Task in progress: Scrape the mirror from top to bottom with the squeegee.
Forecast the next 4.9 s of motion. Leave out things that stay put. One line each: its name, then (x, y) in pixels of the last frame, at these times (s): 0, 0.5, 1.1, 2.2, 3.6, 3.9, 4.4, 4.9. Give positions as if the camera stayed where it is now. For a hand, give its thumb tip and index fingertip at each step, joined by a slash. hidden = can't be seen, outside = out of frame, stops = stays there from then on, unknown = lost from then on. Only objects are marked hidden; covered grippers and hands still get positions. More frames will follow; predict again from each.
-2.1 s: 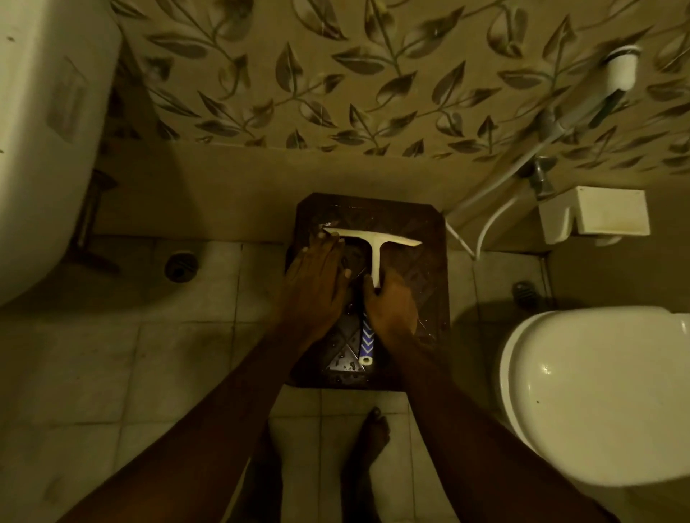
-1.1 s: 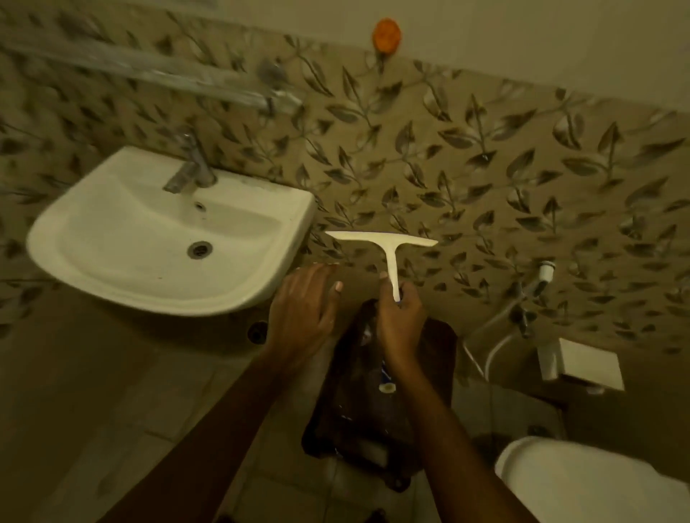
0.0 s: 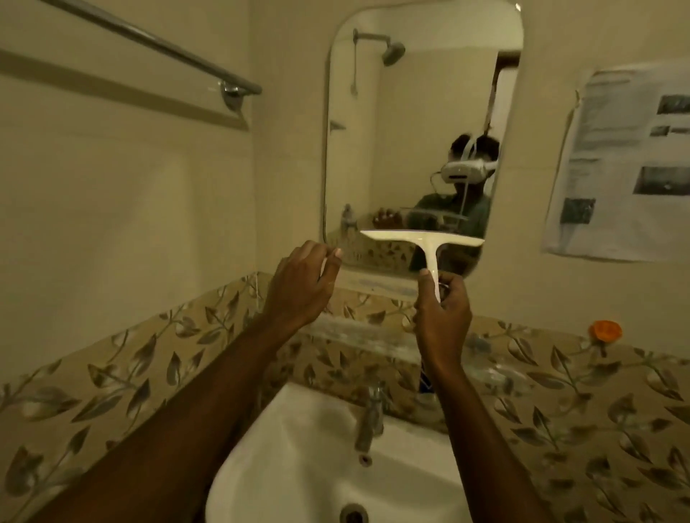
white squeegee with blue patterned handle: (437, 292) (427, 162) (451, 60) (438, 103) (462, 67) (450, 132) (459, 82) (437, 198)
left hand: (337, 251)/(335, 254) (338, 133)/(330, 126) (323, 87)/(330, 107) (322, 83)/(329, 113) (322, 92)/(329, 121) (322, 93)/(328, 121) (321, 97)/(330, 126) (320, 125)/(328, 150)
right hand: (427, 270)/(423, 278) (436, 152)/(433, 154) (466, 18)/(471, 37) (453, 70)/(453, 106) (481, 25)/(475, 63) (471, 105)/(464, 136) (477, 38)/(471, 75) (452, 181)/(444, 208)

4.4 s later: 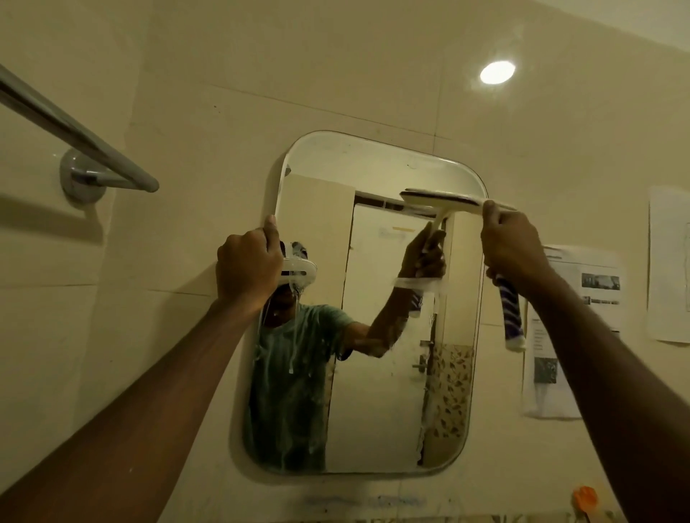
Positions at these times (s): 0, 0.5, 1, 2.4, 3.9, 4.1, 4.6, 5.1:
white squeegee with blue patterned handle: (496, 245) (486, 391) (484, 430) (469, 505) (467, 315) (467, 233) (449, 309) (452, 240)
left hand: (270, 216)/(270, 253) (261, 252)/(266, 287) (258, 256)/(263, 287) (261, 256)/(260, 279) (256, 255)/(259, 277) (256, 252)/(261, 281) (257, 255)/(263, 285) (258, 256)/(263, 287)
right hand: (485, 200)/(474, 232) (471, 352)/(458, 386) (475, 402)/(457, 431) (461, 481)/(451, 522) (462, 278)/(447, 313) (467, 191)/(451, 224) (436, 267)/(429, 307) (441, 200)/(434, 231)

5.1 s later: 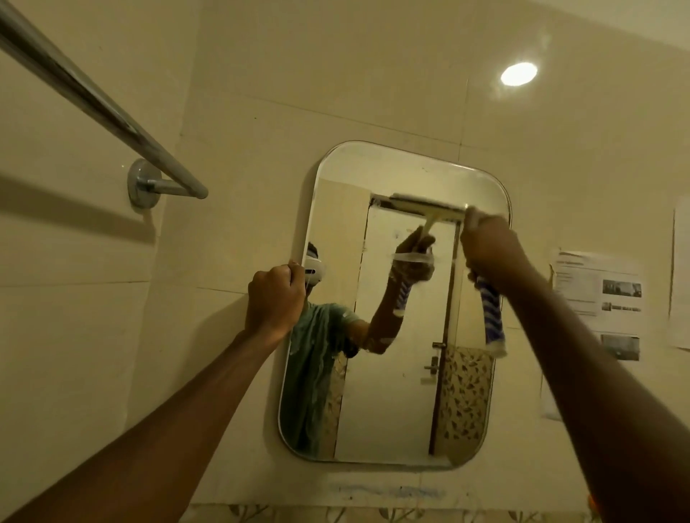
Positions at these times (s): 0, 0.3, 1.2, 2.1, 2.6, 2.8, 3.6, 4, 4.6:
white squeegee with blue patterned handle: (477, 247) (473, 295) (452, 346) (468, 265) (448, 385) (461, 331) (462, 362) (440, 487) (438, 502)
right hand: (467, 209)/(459, 237) (456, 249)/(448, 283) (440, 332)/(432, 351) (455, 229)/(447, 262) (432, 372)/(424, 394) (447, 298)/(438, 331) (449, 333)/(439, 366) (428, 472)/(420, 507) (428, 490)/outside

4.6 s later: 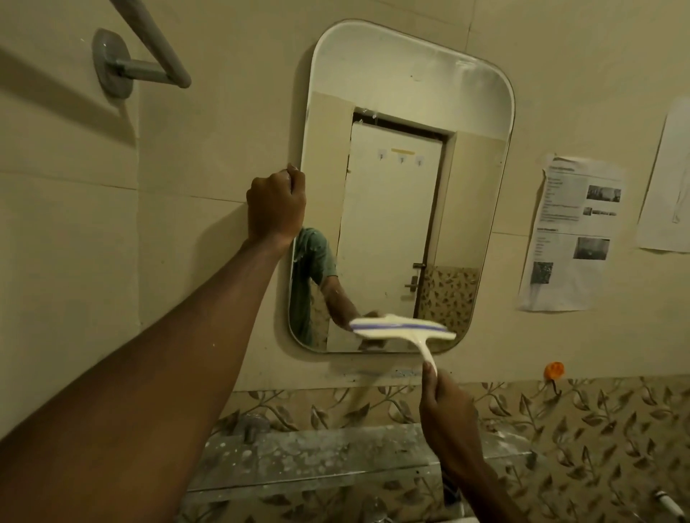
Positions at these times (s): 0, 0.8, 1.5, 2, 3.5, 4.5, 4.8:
white squeegee with blue patterned handle: (433, 373) (427, 411) (445, 132) (388, 198) (386, 232) (350, 369) (363, 299)
left hand: (291, 163)/(293, 190) (290, 162)/(292, 190) (291, 163)/(296, 196) (281, 153)/(295, 195) (268, 153)/(299, 193) (261, 175)/(294, 204) (270, 175)/(291, 207)
right hand: (426, 365)/(417, 389) (424, 402)/(413, 421) (443, 95)/(425, 138) (376, 181)/(367, 205) (377, 211)/(368, 234) (337, 364)/(336, 386) (352, 290)/(345, 308)

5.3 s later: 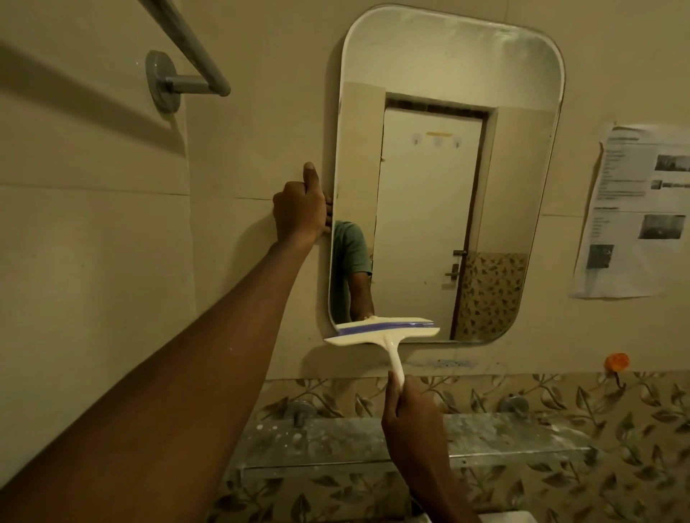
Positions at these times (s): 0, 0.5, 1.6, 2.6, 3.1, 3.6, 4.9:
white squeegee with blue patterned handle: (400, 380) (446, 395) (547, 216) (504, 87) (433, 65) (575, 136) (565, 90)
left hand: (306, 158)/(329, 203) (325, 169)/(328, 201) (320, 169)/(319, 197) (322, 169)/(334, 208) (315, 169)/(326, 204) (316, 171)/(326, 206) (320, 166)/(324, 200)
right hand: (389, 376)/(388, 396) (434, 397)/(431, 409) (554, 204)/(557, 230) (512, 87)/(523, 93) (436, 45)/(444, 79) (587, 127)/(571, 158) (554, 38)/(542, 79)

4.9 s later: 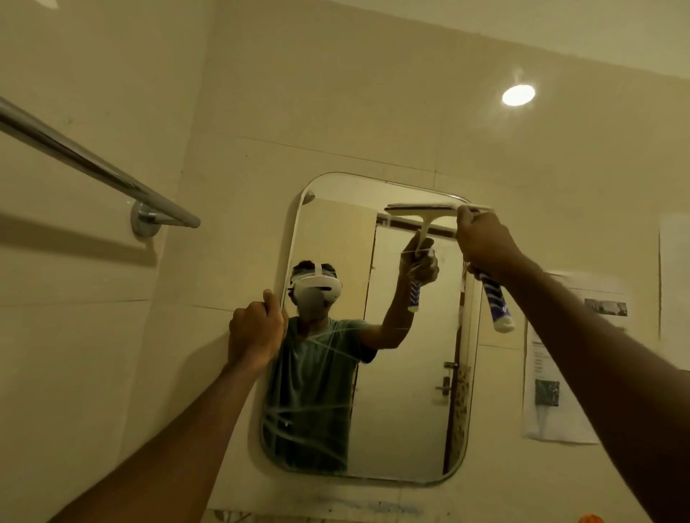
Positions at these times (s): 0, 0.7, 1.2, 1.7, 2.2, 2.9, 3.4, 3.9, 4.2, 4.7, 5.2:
white squeegee with blue patterned handle: (473, 245) (473, 270) (475, 233) (436, 278) (390, 291) (376, 335) (360, 272) (434, 283) (439, 382) (468, 272) (472, 375)
left hand: (266, 286)/(272, 314) (269, 292)/(277, 328) (268, 290)/(271, 328) (269, 283)/(273, 318) (270, 284)/(273, 318) (262, 281)/(274, 318) (255, 283)/(279, 321) (253, 291)/(276, 322) stops
right hand: (458, 208)/(455, 235) (461, 237)/(452, 259) (457, 192)/(457, 220) (423, 241)/(417, 272) (383, 262)/(372, 292) (366, 297)/(357, 328) (347, 233)/(340, 263) (424, 242)/(416, 274) (427, 347)/(417, 383) (449, 252)/(451, 257) (454, 350)/(450, 373)

